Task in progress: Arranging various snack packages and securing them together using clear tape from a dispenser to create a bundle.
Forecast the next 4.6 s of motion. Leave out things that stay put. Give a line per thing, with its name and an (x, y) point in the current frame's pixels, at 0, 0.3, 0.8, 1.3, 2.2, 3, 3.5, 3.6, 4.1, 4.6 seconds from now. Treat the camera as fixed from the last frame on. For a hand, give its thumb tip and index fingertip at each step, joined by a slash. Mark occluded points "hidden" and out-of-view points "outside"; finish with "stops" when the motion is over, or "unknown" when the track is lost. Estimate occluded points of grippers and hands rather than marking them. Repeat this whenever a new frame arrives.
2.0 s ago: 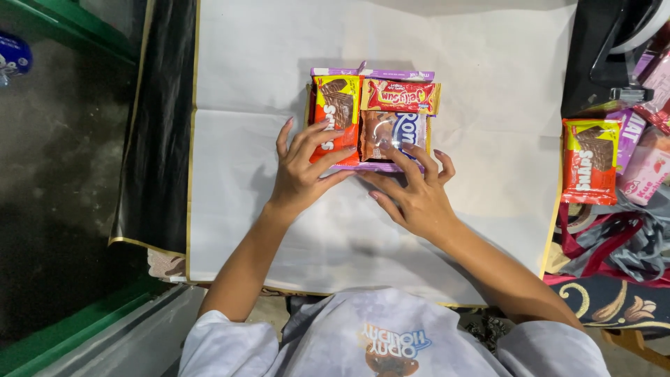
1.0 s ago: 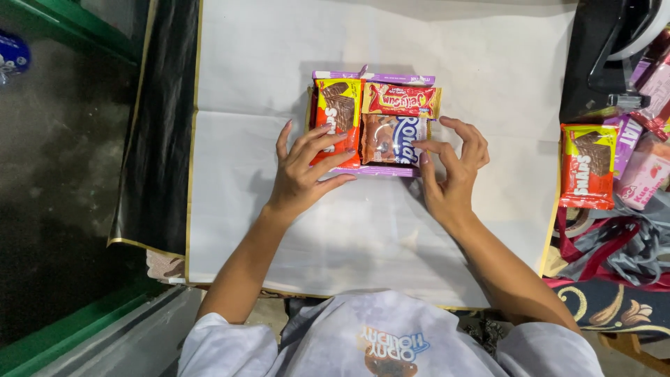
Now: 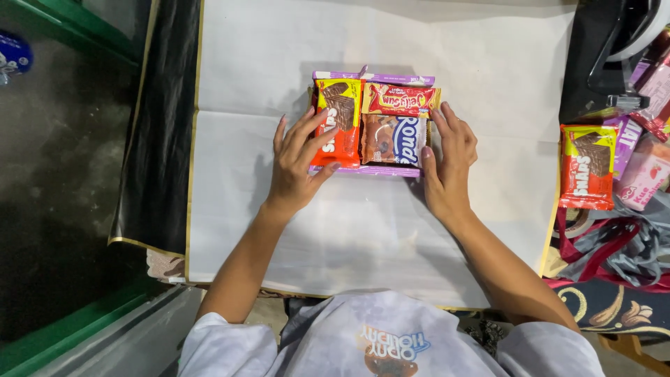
left hand: (342, 160)/(339, 130) (342, 159)/(340, 133) (341, 159)/(340, 134) (339, 159)/(338, 132) (343, 173)/(350, 141) (345, 191)/(353, 162) (341, 185)/(354, 152) (342, 185)/(353, 151) (388, 211)/(394, 175) (575, 199)/(594, 164)
right hand: (429, 150)/(435, 112) (424, 150)/(430, 115) (411, 161)/(404, 136) (409, 162)/(401, 138) (384, 182)/(385, 149) (380, 194)/(377, 165) (383, 188)/(380, 156) (383, 186)/(379, 155) (450, 166)/(450, 130) (652, 131)/(646, 111)

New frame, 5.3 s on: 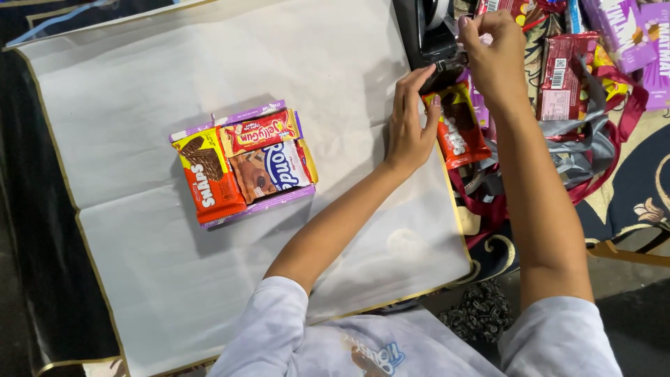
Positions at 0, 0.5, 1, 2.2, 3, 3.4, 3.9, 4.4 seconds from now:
clear tape strip: (459, 44) (489, 125) (489, 140) (513, 186) (509, 188) (508, 187) (507, 184) (470, 182)
left hand: (432, 99)/(432, 69) (467, 78)/(469, 94) (462, 71)/(462, 83) (463, 61)/(463, 74) (456, 81)/(452, 80) (456, 82)/(457, 80) (455, 88)/(454, 79) (383, 100)/(368, 61)
right hand: (463, 17)/(461, 42) (506, 174)/(503, 188) (518, 202)/(513, 213) (589, 291)/(580, 294) (571, 280)/(572, 289) (566, 277)/(564, 286) (565, 271)/(556, 281) (566, 262)/(542, 269)

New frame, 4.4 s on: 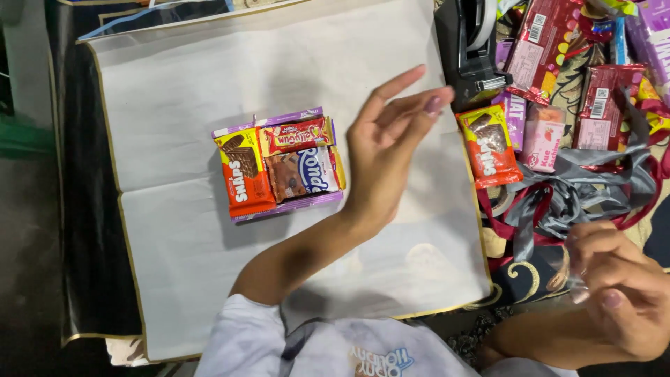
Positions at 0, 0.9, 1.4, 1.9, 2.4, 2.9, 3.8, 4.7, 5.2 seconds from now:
clear tape strip: (511, 199) (264, 168) (272, 164) (275, 166) (277, 167) (280, 166) stops
left hand: (436, 111)/(422, 73) (148, 182)/(133, 186) (163, 182)/(106, 183) (172, 182)/(125, 175) (172, 183)/(154, 179) (189, 181)/(185, 181) (204, 183)/(205, 180) (211, 181)/(211, 178) (223, 180)/(216, 178)
right hand: (605, 292)/(576, 296) (363, 152)/(370, 164) (366, 139)/(359, 117) (370, 138)/(361, 121) (371, 144)/(372, 144) (365, 149)/(363, 146) (350, 158)/(349, 154) (344, 163)/(348, 158) (342, 162)/(346, 158)

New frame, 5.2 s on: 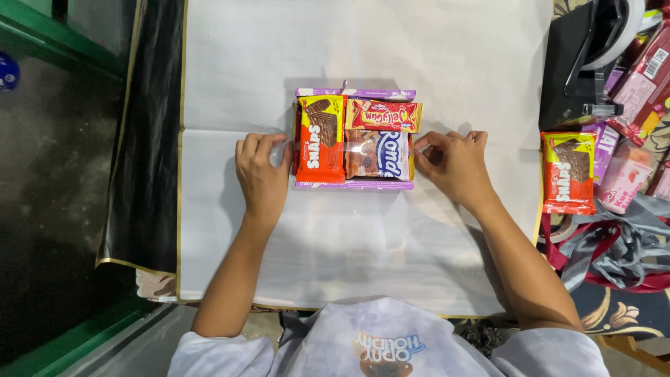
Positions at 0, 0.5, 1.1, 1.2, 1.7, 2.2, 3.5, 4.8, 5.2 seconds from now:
left hand: (286, 145)/(282, 143) (287, 146)/(283, 149) (291, 152)/(295, 151) (292, 156)/(296, 153) (289, 161)/(295, 157) (288, 154)/(290, 151) (292, 155)/(295, 150) (303, 199)/(322, 151) (334, 210)/(338, 150)
right hand: (412, 156)/(416, 153) (413, 160)/(418, 153) (412, 157)/(417, 155) (412, 158)/(416, 156) (415, 159)/(416, 158) (425, 166)/(417, 160) (420, 165)/(413, 159) (403, 189)/(388, 152) (388, 207)/(376, 156)

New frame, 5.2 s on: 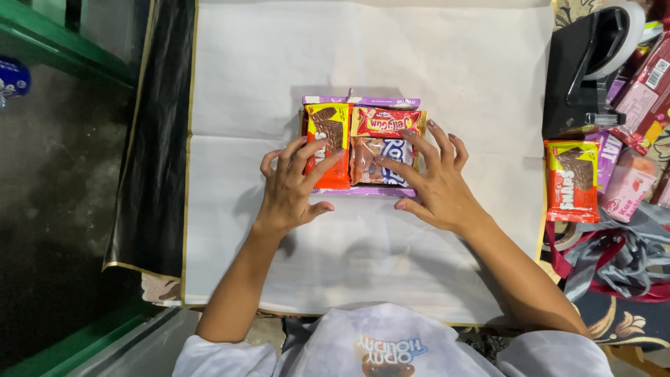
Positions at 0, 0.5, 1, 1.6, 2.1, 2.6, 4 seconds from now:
clear tape strip: hidden hidden hidden hidden hidden (609, 88) (618, 139)
left hand: (337, 215)/(342, 156) (338, 210)/(337, 155) (345, 208)/(340, 161) (504, 257)/(523, 224) (568, 166)/(599, 122) (571, 168)/(596, 124) (619, 157)/(614, 156)
right hand: (391, 212)/(379, 162) (392, 207)/(380, 163) (445, 176)/(444, 148) (639, 114)/(621, 99) (623, 110)/(624, 88) (624, 84)/(606, 85) outside

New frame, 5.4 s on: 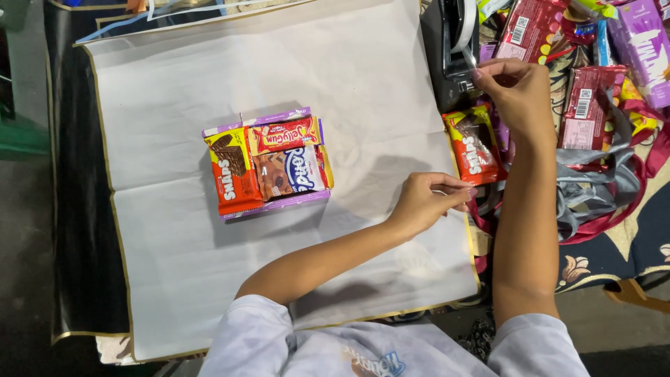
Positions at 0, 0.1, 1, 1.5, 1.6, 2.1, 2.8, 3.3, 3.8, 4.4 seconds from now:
clear tape strip: (472, 131) (469, 131) (451, 133) (440, 136) (431, 129) (415, 137) (421, 130) (399, 145) (288, 147) (261, 136)
left hand: (474, 191)/(472, 191) (462, 190)/(461, 190) (429, 193)/(426, 196) (403, 186)/(406, 183) (392, 173)/(396, 169) (387, 165)/(390, 166) (397, 177)/(400, 171) (369, 196)/(367, 184) (242, 183)/(249, 190) (194, 150)/(199, 157)
right hand: (473, 71)/(475, 78) (473, 71)/(474, 75) (472, 66)/(473, 71) (484, 60)/(508, 56) (484, 63)/(503, 48) (420, 141)/(418, 135) (443, 75)/(449, 78) (426, 96)/(441, 97) (330, 106)/(343, 114) (329, 120)/(327, 118)

